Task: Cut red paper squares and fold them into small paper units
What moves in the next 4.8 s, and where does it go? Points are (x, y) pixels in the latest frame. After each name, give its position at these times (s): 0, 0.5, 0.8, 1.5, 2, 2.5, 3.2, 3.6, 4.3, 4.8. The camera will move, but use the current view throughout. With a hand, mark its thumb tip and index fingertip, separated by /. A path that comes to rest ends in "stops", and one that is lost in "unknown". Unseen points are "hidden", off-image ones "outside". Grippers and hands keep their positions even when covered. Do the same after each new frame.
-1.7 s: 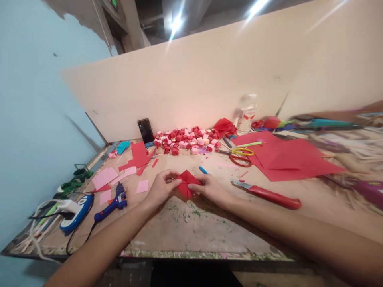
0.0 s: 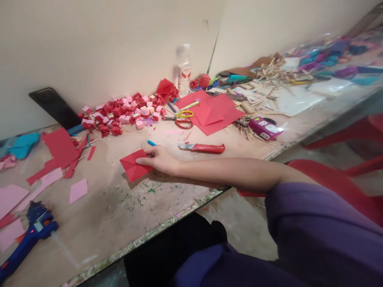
folded red paper square: hidden (137, 164) (137, 163) (137, 160) (137, 158) (126, 149) (129, 152) (129, 154) (133, 156) (132, 157)

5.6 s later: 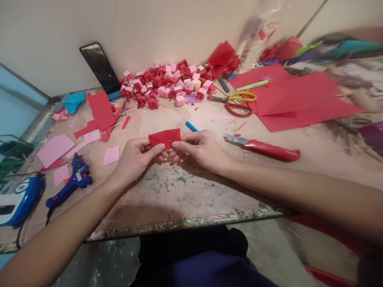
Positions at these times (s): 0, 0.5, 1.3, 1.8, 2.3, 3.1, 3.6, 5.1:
folded red paper square: (165, 139) (165, 138) (164, 137) (167, 139) (166, 138) (161, 146) (157, 152) (167, 140)
left hand: (167, 145)/(168, 151) (167, 144)/(167, 151) (169, 145)/(166, 154) (169, 145)/(168, 153) (163, 138)/(161, 150) (153, 141)/(153, 134) (160, 141)/(156, 127) (164, 149)/(163, 147)
right hand: (167, 145)/(170, 152) (167, 146)/(172, 154) (161, 147)/(167, 155) (164, 144)/(170, 155) (165, 134)/(168, 151) (167, 150)/(169, 157) (163, 147)/(166, 152) (169, 130)/(171, 133)

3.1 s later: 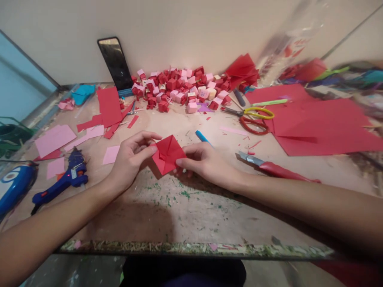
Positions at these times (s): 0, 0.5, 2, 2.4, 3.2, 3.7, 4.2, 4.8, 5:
folded red paper square: (168, 154) (162, 160) (175, 149) (166, 135) (168, 142) (168, 145) (169, 148) stops
left hand: (160, 147)/(161, 140) (167, 149)/(165, 133) (170, 158)/(169, 155) (165, 148)/(162, 146) (165, 147)/(153, 141) (167, 149)/(167, 147) (168, 150)/(170, 151) (168, 151)/(170, 152) (168, 152)/(168, 159)
right hand: (174, 159)/(174, 167) (169, 155)/(172, 161) (180, 138)/(180, 141) (174, 150)/(173, 144) (175, 146)/(176, 147) (172, 150)/(176, 145) (173, 146)/(174, 154) (169, 154)/(171, 157) (170, 152)/(173, 156)

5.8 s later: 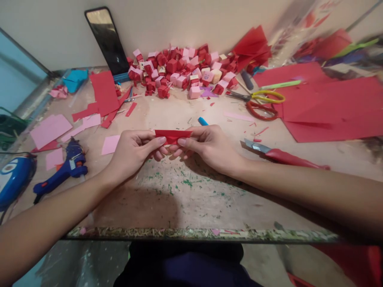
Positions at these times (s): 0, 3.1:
folded red paper square: (173, 136) (172, 128)
left hand: (168, 138)/(167, 148) (164, 133)/(160, 145)
right hand: (171, 141)/(169, 144) (168, 204)/(185, 210)

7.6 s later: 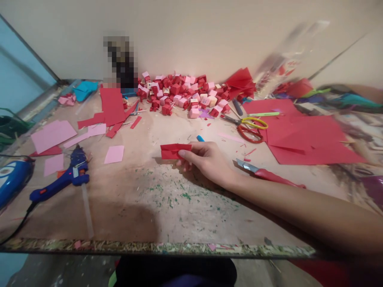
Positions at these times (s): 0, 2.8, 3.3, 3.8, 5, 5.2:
right hand: (176, 151)/(177, 160) (177, 151)/(179, 160) (178, 151)/(178, 160) (178, 149)/(178, 158) (177, 153)/(172, 153) (179, 153)/(172, 153)

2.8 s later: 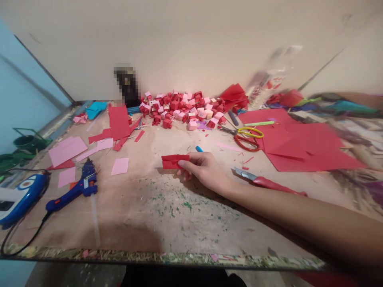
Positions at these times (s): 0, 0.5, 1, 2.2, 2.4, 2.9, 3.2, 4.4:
right hand: (177, 161)/(178, 170) (177, 162)/(178, 170) (177, 160)/(177, 168) (176, 163)/(172, 164) (177, 164)/(172, 164) (174, 165)/(172, 169) stops

